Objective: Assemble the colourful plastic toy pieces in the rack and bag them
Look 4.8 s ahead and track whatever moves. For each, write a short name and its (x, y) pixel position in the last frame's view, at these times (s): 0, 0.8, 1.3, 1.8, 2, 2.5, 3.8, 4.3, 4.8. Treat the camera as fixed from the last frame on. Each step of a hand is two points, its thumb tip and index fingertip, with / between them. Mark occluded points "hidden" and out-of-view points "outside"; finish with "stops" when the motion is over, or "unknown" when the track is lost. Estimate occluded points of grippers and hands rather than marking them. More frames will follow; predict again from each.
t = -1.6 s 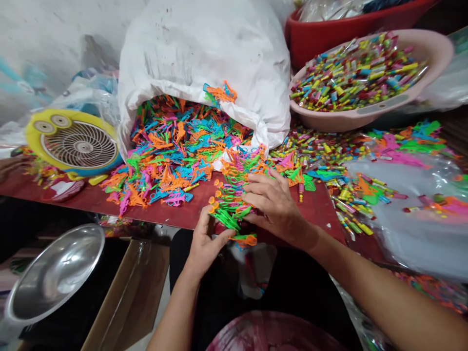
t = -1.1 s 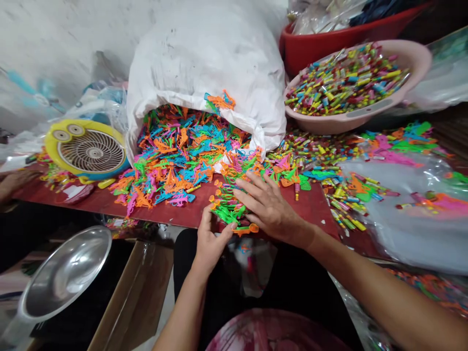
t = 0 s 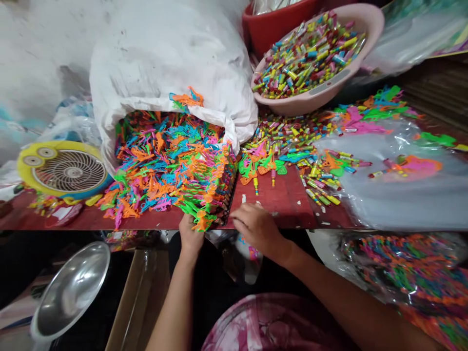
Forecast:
black rack filled with colourful toy guns: (211, 185) (213, 183) (211, 186) (212, 184) (212, 184) (208, 186) (201, 186) stops
orange toy gun: (203, 219) (223, 203) (220, 213) (206, 216) (201, 221) (202, 218) (195, 222) (194, 221) (190, 219)
left hand: (208, 216)/(203, 215) (204, 215)/(206, 212) (203, 219)/(206, 210) (204, 218)/(208, 212) (205, 218)/(208, 212) (202, 224)/(197, 204) (192, 207)/(188, 200) stops
right hand: (235, 218)/(233, 221) (233, 206)/(234, 210) (228, 213)/(228, 212) (218, 213)/(227, 218) (215, 216)/(225, 219) (218, 214)/(225, 217) (217, 216)/(215, 214) (216, 215)/(219, 221) (214, 216)/(218, 218)

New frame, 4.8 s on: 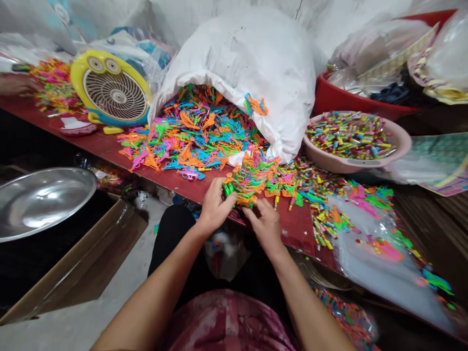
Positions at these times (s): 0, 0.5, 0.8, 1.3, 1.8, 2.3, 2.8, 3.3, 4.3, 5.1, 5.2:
green and orange toy gun: hidden hidden hidden hidden hidden (295, 196) (295, 196) (295, 196) (280, 197) (279, 209) (271, 206)
left hand: (233, 193)/(233, 187) (233, 194)/(231, 189) (233, 193)/(231, 188) (238, 196)/(233, 190) (248, 199)/(233, 183) (246, 202)/(231, 185) (239, 204)/(232, 191) (241, 204)/(234, 188) (219, 209)/(225, 204) (228, 212)/(228, 204) (228, 212)/(228, 204)
right hand: (246, 207)/(247, 211) (248, 208)/(251, 214) (249, 208)/(249, 212) (246, 205)/(244, 209) (248, 206)/(247, 210) (246, 205)/(245, 209) (246, 206)/(244, 207) (244, 205)/(243, 207) (287, 211)/(287, 207) (263, 219)/(267, 216) (260, 219)/(264, 215)

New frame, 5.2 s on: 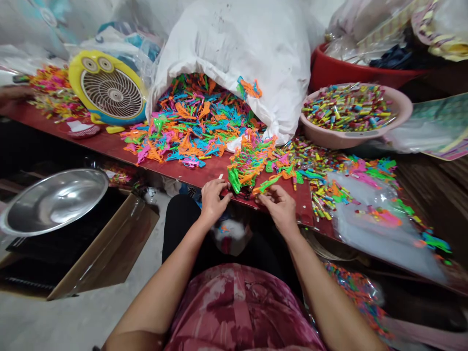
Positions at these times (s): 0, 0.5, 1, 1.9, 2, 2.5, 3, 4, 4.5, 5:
black rack filled with colourful toy guns: (249, 164) (249, 164) (248, 166) (247, 164) (246, 163) (247, 163) (255, 159) (293, 164) (295, 164) (272, 159)
green and orange toy gun: (268, 182) (258, 189) (254, 190) (249, 188) (248, 187) (250, 185) (262, 183) hidden hidden hidden
left hand: (230, 194)/(229, 186) (230, 194)/(229, 186) (227, 192)/(227, 178) (231, 171)/(232, 169) (230, 170)/(231, 169) (228, 173)/(228, 171) (245, 179)/(243, 171) (284, 196)/(291, 195) unknown
right hand: (259, 195)/(263, 192) (252, 193)/(252, 193) (252, 195)/(252, 189) (250, 193)/(248, 195) (249, 192)/(247, 195) (250, 189)/(249, 194) (259, 189)/(258, 189) (300, 197)/(299, 200) (298, 193)/(296, 200) (286, 188)/(288, 195)

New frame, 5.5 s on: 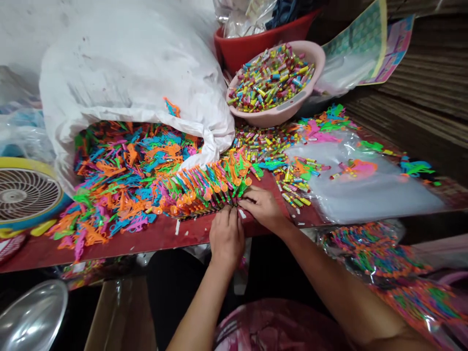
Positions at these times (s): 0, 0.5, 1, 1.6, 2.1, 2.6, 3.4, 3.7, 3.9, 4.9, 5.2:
black rack filled with colourful toy guns: (205, 190) (204, 190) (205, 190) (206, 187) (204, 186) (203, 185) (201, 187) (202, 186) (202, 188) (171, 197) (172, 197)
green toy gun: hidden hidden hidden hidden hidden (240, 184) (247, 183) (265, 143) (260, 161) hidden hidden
left hand: (238, 218)/(238, 207) (237, 219)/(238, 211) (238, 220)/(238, 208) (239, 220)/(237, 204) (239, 220)/(237, 203) (240, 218)/(236, 202) (238, 221)/(237, 204) (237, 219)/(237, 203) (234, 220)/(234, 210) (191, 230)/(182, 214) (192, 218)/(182, 214)
right hand: (240, 200)/(240, 207) (240, 201)/(237, 207) (239, 199)/(237, 203) (238, 197)/(239, 200) (235, 197)/(239, 199) (233, 193)/(237, 197) (237, 201)/(235, 204) (251, 164)/(251, 172) (263, 167)/(262, 173) (208, 208)/(202, 207) (203, 205)/(202, 206)

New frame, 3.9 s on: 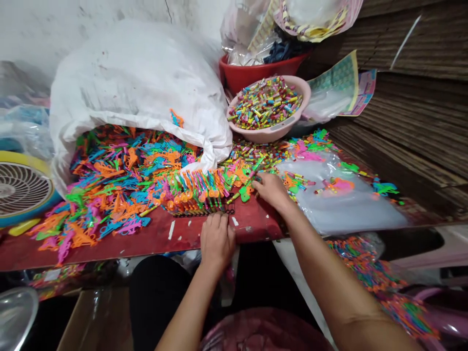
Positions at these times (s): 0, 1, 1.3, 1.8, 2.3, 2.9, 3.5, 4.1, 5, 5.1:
black rack filled with colourful toy guns: (200, 193) (170, 200) (169, 201) (170, 197) (168, 195) (170, 212) stops
orange toy gun with pink tip: hidden hidden hidden (185, 206) (185, 209) (205, 200) (205, 200) (205, 200) hidden hidden
left hand: (227, 226)/(228, 216) (185, 234)/(178, 218) (187, 223)/(177, 218) (185, 223)/(173, 217) (186, 223)/(168, 214) (198, 235)/(189, 223) (214, 243)/(205, 225) (225, 245)/(222, 226) (187, 273)/(192, 257) (182, 273)/(183, 260)
right hand: (256, 178)/(256, 183) (203, 213)/(198, 212) (199, 210)/(198, 211) (198, 208)/(197, 212) (200, 211)/(194, 210) (248, 194)/(249, 196) (250, 190)/(254, 190) (248, 193)/(248, 191) stops

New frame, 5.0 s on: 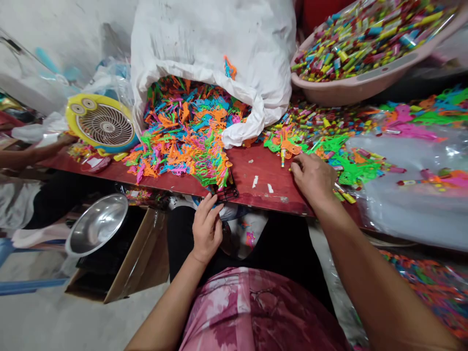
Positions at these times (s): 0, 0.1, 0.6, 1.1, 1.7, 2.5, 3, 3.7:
green toy gun with pink tip: hidden hidden hidden hidden (303, 153) (234, 174) (233, 171) (227, 166)
left hand: (218, 217)/(224, 207) (214, 216)/(216, 206) (214, 209)/(213, 199) (211, 210)/(212, 201) (216, 202)/(210, 197) (215, 185)/(209, 177) (220, 181)/(211, 172) (220, 179)/(209, 170)
right hand: (295, 164)/(295, 162) (295, 164)/(294, 162) (295, 163)/(294, 160) (293, 164)/(295, 164) (299, 167)/(305, 156) (231, 180)/(227, 176) (227, 178)/(224, 176) (264, 158)/(273, 166)

